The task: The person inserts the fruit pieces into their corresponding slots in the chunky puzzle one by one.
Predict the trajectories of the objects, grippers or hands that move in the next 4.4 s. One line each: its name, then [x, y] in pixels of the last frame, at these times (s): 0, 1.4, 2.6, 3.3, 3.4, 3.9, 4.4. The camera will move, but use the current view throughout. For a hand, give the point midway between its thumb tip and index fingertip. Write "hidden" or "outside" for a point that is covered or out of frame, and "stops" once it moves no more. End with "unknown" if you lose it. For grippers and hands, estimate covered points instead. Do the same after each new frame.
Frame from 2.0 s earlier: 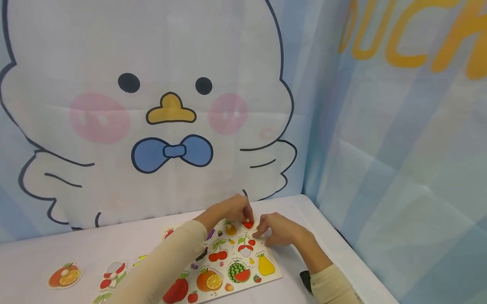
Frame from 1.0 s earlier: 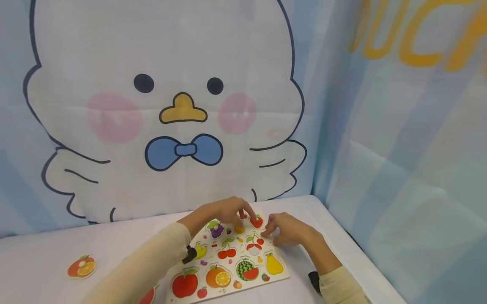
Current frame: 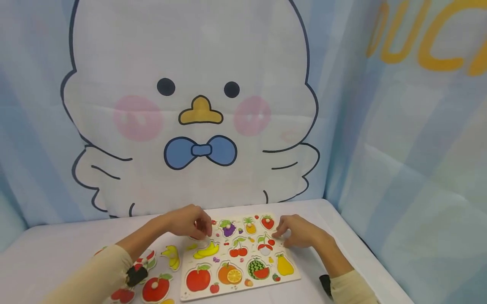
banana puzzle piece: [171, 256] [173, 261] [174, 252] [192, 250] [195, 250] [203, 251] [205, 251]
left hand: [210, 236] [179, 254] [181, 248] [194, 247] [197, 248] [205, 248] [210, 248]

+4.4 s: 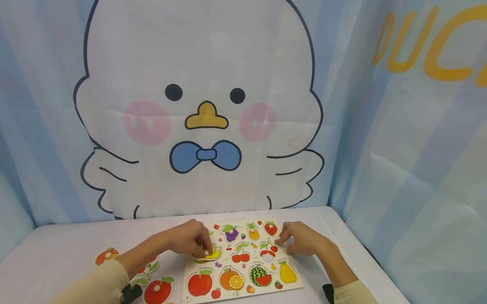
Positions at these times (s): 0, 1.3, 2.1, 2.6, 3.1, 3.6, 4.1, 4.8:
cherry puzzle piece: [140, 283] [140, 283] [140, 283] [140, 283] [140, 283] [119, 296] [121, 295] [137, 284]
left hand: [212, 252] [215, 254] [205, 252] [183, 255] [153, 269] [135, 284] [133, 284] [147, 276]

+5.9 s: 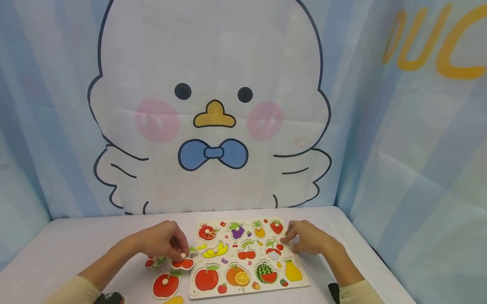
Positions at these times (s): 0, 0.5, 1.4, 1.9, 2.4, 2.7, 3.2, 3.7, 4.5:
cherry puzzle piece: [184, 260] [200, 254] [227, 253] [235, 251] [239, 250] [242, 250] [246, 251] stops
left hand: [189, 255] [204, 249] [230, 248] [238, 246] [242, 246] [245, 247] [249, 248] [250, 249] [248, 253]

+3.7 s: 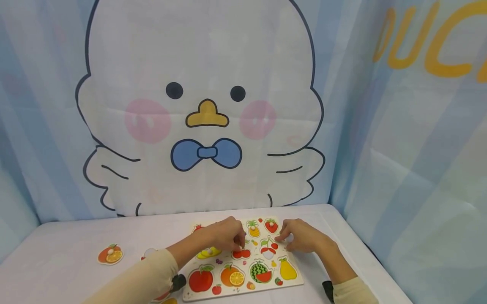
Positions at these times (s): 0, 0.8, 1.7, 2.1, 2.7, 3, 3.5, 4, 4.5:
left hand: [245, 249] [243, 252] [225, 250] [200, 256] [164, 259] [156, 261] [153, 262] [153, 260] [162, 257]

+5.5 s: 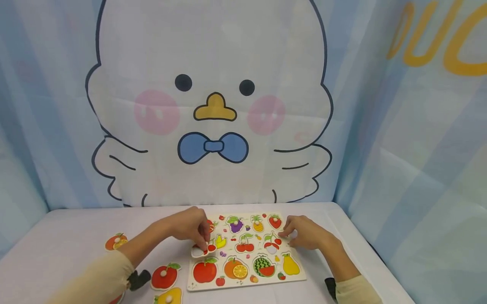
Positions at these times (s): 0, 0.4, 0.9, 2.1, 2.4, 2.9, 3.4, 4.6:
red and white lychee puzzle piece: [202, 248] [224, 245] [247, 246] [270, 243] stops
left hand: [211, 244] [230, 240] [252, 241] [274, 241] [275, 241] [277, 241] [278, 241] [262, 246]

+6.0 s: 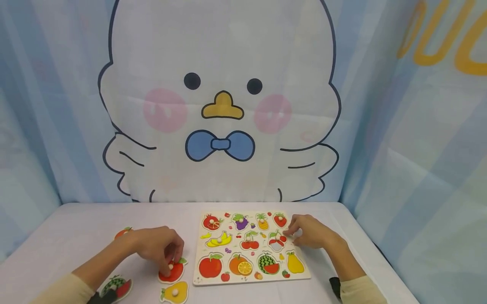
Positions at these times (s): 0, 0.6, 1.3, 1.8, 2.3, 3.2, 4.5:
red apple puzzle piece: [172, 270] [172, 270] [178, 266] [194, 266] [206, 265] [210, 265] [210, 266]
left hand: [177, 265] [174, 266] [183, 260] [199, 259] [211, 259] [216, 258] [214, 265]

